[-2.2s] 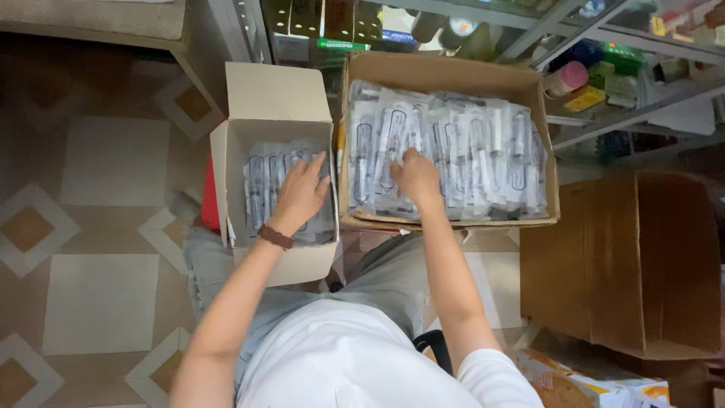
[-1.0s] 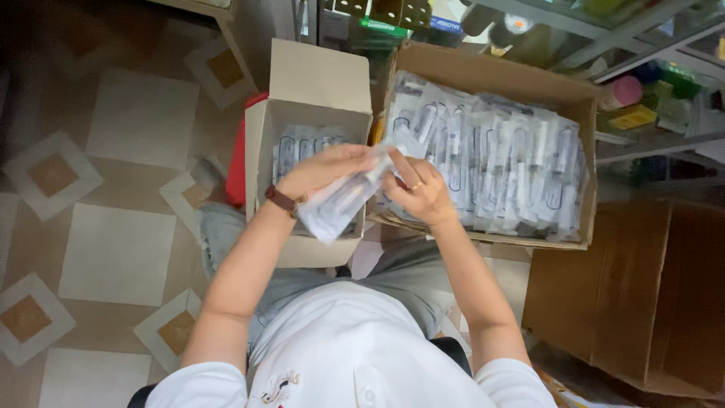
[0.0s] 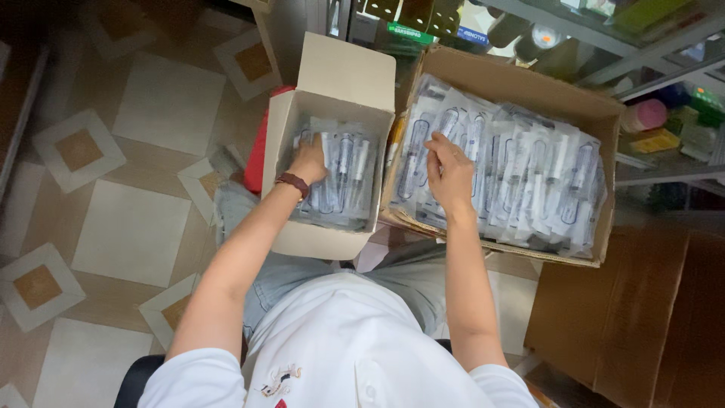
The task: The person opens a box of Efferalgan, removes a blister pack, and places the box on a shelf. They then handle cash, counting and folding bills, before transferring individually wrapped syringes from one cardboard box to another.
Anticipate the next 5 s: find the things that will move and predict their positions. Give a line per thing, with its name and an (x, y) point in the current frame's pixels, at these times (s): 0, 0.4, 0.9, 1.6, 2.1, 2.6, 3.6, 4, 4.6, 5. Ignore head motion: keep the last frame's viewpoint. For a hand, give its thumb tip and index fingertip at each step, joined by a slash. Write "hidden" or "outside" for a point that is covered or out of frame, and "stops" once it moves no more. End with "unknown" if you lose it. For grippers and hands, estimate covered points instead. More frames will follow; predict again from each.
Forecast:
wrapped syringe: hidden hidden (492, 165) (495, 149) (355, 164) (290, 176) stops
wrapped syringe: (443, 135) (443, 135) (443, 135) (443, 135) (443, 135) (443, 135) (443, 135) (443, 135) (414, 142) (417, 146)
left hand: (325, 172)/(315, 132) (320, 166)/(327, 140) (355, 158)/(354, 129) (406, 197)/(412, 181) (377, 176)/(349, 159) (304, 172)/(295, 160) (328, 206)/(332, 188) (358, 201)/(360, 174) (379, 220)/(385, 204) (379, 217)/(383, 200)
right hand: (432, 151)/(428, 143) (433, 151)/(429, 143) (480, 163)/(485, 156) (486, 169)/(487, 173) (382, 209)/(386, 193) (389, 197)/(389, 188) (397, 194)/(397, 184) (427, 172)/(429, 164) (403, 157)/(422, 158) (419, 151)/(420, 157)

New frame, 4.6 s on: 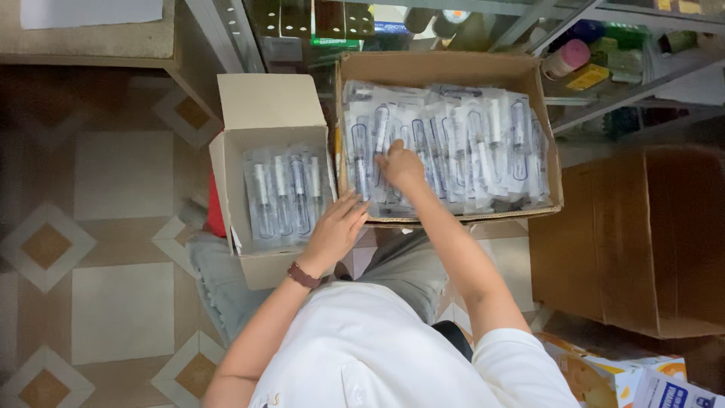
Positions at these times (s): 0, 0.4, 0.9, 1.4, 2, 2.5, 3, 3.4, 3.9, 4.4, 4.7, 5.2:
wrapped syringe: (381, 141) (384, 143) (348, 193) (293, 177) (279, 209) (279, 205) (273, 202) (273, 202) (273, 202) hidden hidden hidden
wrapped syringe: hidden hidden hidden (394, 159) (394, 159) (394, 159) (398, 156) (386, 142) (291, 157) (280, 189) (281, 206) (282, 204)
left hand: (366, 219)/(367, 203) (364, 215)/(364, 199) (331, 176)/(348, 161) (290, 207)/(273, 166) (284, 211)/(278, 206) (280, 207)/(277, 201) (361, 209)/(361, 195) (351, 194)/(354, 181) (324, 176)/(321, 166) (295, 210)/(265, 186) (299, 217)/(265, 188) (285, 209)/(285, 199)
right hand: (377, 157)/(395, 154) (389, 147)/(392, 152) (388, 171)/(382, 170) (393, 162)/(387, 150) (394, 162)/(385, 152) (398, 161)/(394, 151) (379, 175)/(385, 176) (390, 159)/(391, 161) (354, 187)/(355, 183) stops

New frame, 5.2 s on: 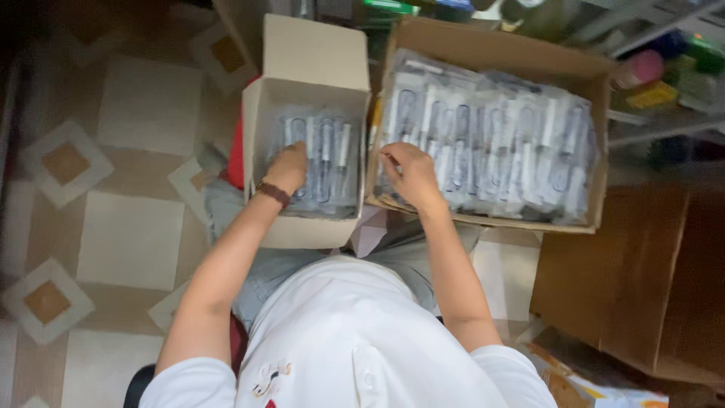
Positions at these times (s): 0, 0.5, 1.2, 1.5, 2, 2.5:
wrapped syringe: (297, 156) (290, 142) stops
wrapped syringe: (547, 136) (547, 136) (548, 109) (543, 114) (446, 124) (309, 144)
left hand: (298, 162)/(301, 151) (415, 193)/(414, 165) (419, 188)/(417, 164) (419, 187)/(418, 164) (413, 158)/(415, 131) (310, 162)/(298, 135)
right hand: (384, 157)/(384, 153) (471, 135)/(481, 122) (500, 142)/(526, 132) (523, 132)/(530, 141) (443, 144)/(434, 138) (395, 162)/(392, 152)

